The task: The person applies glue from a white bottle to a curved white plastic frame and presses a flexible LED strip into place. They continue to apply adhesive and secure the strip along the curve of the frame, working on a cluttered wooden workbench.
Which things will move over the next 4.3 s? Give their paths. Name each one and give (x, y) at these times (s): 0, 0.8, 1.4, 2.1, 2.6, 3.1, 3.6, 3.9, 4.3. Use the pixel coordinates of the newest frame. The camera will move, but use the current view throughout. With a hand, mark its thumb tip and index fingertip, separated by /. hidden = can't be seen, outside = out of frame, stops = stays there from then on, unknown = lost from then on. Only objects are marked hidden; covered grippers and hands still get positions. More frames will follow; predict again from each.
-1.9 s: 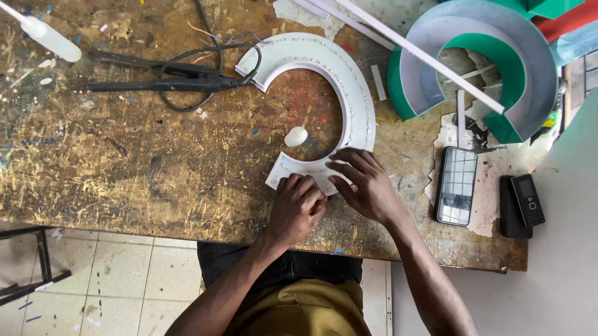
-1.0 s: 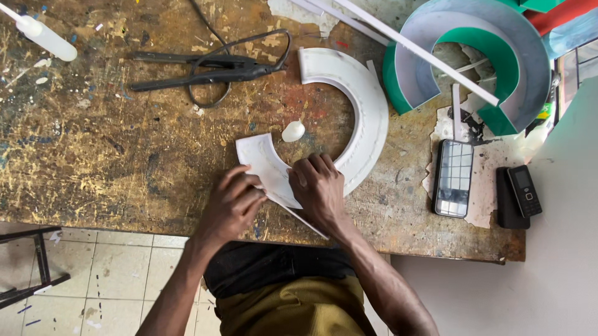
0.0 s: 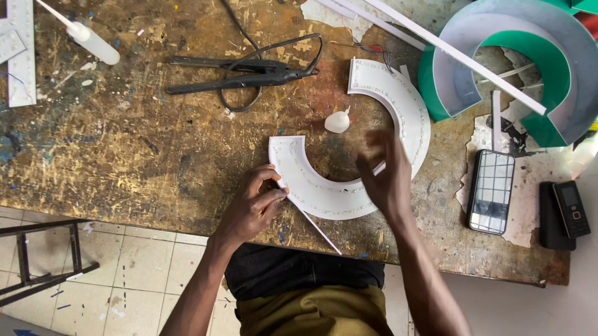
white C-shaped plastic frame: (394, 179) (391, 170) (394, 168) stops
left hand: (282, 197)/(284, 198) (269, 198)/(286, 192) (274, 191)/(282, 198) (274, 193)/(283, 195) (284, 194)/(284, 195) (290, 205)/(299, 195) (290, 205)/(298, 205) stops
right hand: (350, 156)/(361, 135) (328, 221)/(308, 215) (332, 204)/(313, 208) (336, 217)/(324, 214) (331, 220)/(320, 219) (327, 220)/(318, 213) (335, 216)/(318, 214) stops

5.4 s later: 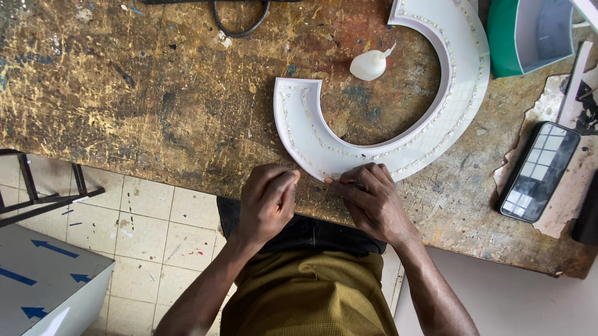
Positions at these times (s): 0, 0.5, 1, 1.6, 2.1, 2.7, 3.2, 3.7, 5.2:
white C-shaped plastic frame: (435, 140) (433, 139) (434, 140) (436, 141) (435, 143) (448, 133) (450, 126) (437, 127) (439, 127)
small white glue bottle: (369, 65) (369, 65) (369, 65) (369, 65) (369, 65) (369, 65) (373, 106) (345, 131) (356, 136)
thin white flexible strip: (306, 171) (312, 174) (313, 175) (309, 169) (308, 168) (330, 184) (324, 177) (307, 170) (307, 169)
left hand: (292, 180)/(298, 175) (297, 176)/(306, 174) (300, 183)/(307, 179) (329, 188)/(332, 178) (330, 188)/(331, 182) (330, 189)/(333, 189) (326, 190)/(340, 180) (325, 189)/(339, 179) (334, 188)/(336, 182)
right hand: (343, 190)/(328, 185) (343, 190)/(327, 184) (345, 190)/(330, 185) (344, 188)/(338, 167) (342, 189)/(337, 169) (365, 99)/(398, 44) (365, 121)/(365, 89) (332, 139)/(337, 120) (343, 139)/(342, 126)

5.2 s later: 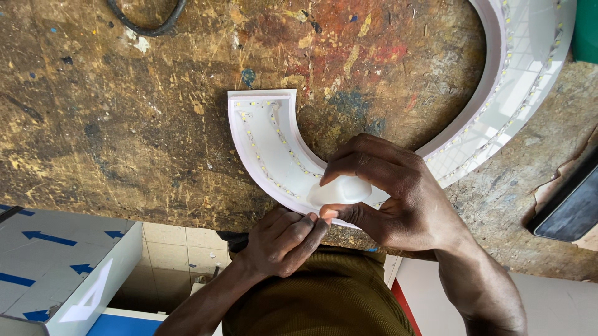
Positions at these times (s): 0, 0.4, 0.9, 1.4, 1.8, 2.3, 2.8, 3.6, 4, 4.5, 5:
white C-shaped plastic frame: (469, 149) (472, 147) (474, 155) (444, 186) (455, 195) (453, 200) (444, 198) (447, 187) (448, 189) (450, 186) (456, 179)
small white glue bottle: (343, 191) (360, 187) (360, 143) (349, 130) stops
thin white flexible strip: (288, 203) (290, 203) (295, 212) (302, 218) (304, 224) (293, 220) (291, 217) (291, 212) (291, 214) (305, 220) (315, 218)
left hand: (322, 226)/(325, 220) (323, 225)/(326, 218) (320, 229)/(325, 226) (314, 227)/(325, 231) (284, 219)/(294, 221) (248, 203)/(272, 206) (256, 200)/(267, 205) (262, 198)/(272, 203) (264, 210)/(271, 205) (287, 222)/(294, 218) (291, 217)/(301, 219)
right hand: (322, 210)/(322, 183) (337, 216)/(335, 185) (347, 168)/(344, 131) (398, 203)/(438, 177) (345, 239)/(334, 239) (342, 237)/(331, 235) (344, 232)/(330, 231) (343, 230)/(330, 233) (343, 230)/(331, 232) (343, 232)/(332, 235) (353, 229)/(333, 234)

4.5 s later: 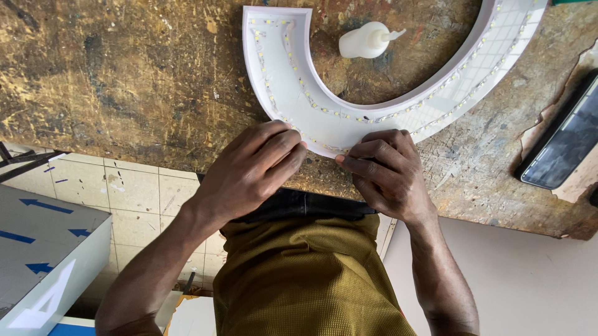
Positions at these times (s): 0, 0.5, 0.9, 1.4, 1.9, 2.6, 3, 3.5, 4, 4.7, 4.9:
white C-shaped plastic frame: (458, 97) (461, 97) (463, 99) (459, 105) (461, 106) (458, 108) stops
thin white flexible strip: (313, 150) (322, 151) (321, 153) (323, 156) stops
left hand: (294, 153)/(303, 147) (296, 156)/(308, 153) (292, 152)/(306, 157) (298, 149)/(308, 155) (291, 145)/(309, 155) (296, 149)/(308, 158) (302, 152)/(308, 158) (294, 144)/(321, 150) (287, 143)/(319, 154) stops
right hand: (351, 162)/(340, 165) (361, 159)/(341, 162) (366, 162)/(347, 158) (375, 159)/(356, 163) (387, 152)/(360, 155) (388, 162)/(362, 157) (383, 159)/(369, 163) (389, 158)/(370, 165) (382, 156)/(368, 165) (379, 161)/(369, 167) (380, 161)/(370, 167)

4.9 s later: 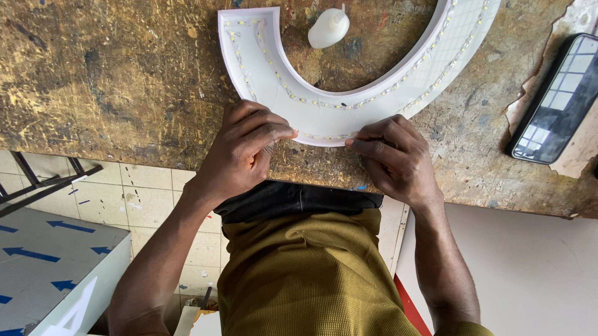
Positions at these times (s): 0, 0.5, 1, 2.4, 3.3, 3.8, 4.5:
white C-shaped plastic frame: (425, 84) (426, 84) (426, 87) (425, 87) (422, 87) (422, 88) (415, 93)
thin white flexible strip: (306, 143) (308, 144) (315, 145) (322, 145) (327, 146) (273, 124) (272, 123)
left hand: (272, 132)/(297, 139) (288, 147)/(301, 148) (294, 151)/(306, 148) (299, 143)/(310, 150) (307, 149)/(318, 151) (348, 148)/(343, 150) (348, 143)/(333, 153)
right hand: (361, 144)/(352, 150) (361, 143)/(352, 149) (361, 144)/(353, 149) (367, 140)/(353, 149) (366, 141)/(351, 148) (364, 141)/(351, 147) (391, 87)/(402, 47)

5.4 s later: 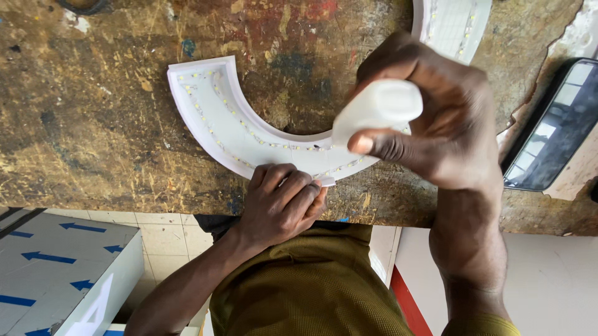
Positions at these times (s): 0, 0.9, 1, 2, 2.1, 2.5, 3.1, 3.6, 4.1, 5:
white C-shaped plastic frame: (432, 49) (410, 104) (410, 103) (403, 114) (397, 117) (357, 151) (425, 125) (382, 152) (381, 149) (380, 145)
small white glue bottle: (377, 110) (316, 146) (314, 148) (296, 154) (294, 156) (338, 82) (292, 70) stops
thin white flexible strip: (243, 171) (237, 168) (237, 168) (237, 167) (237, 168) (239, 168) (242, 181) (235, 177) (258, 190) (291, 194)
left hand: (324, 186)/(309, 195) (324, 191)/(310, 193) (322, 191)/(310, 195) (314, 201)/(312, 198) (314, 201)/(310, 201) (321, 188)/(313, 188) (320, 198)/(316, 206) (318, 192)/(311, 200) (221, 185)/(231, 187) (264, 195)/(281, 196)
right hand: (352, 148)/(357, 98) (292, 157)/(308, 139) (291, 156)/(309, 139) (308, 148)/(283, 131) (302, 152)/(283, 134) (326, 107)/(366, 57) (306, 130)/(333, 27) (343, 193)/(331, 194) (340, 187)/(327, 193) (335, 183)/(325, 191)

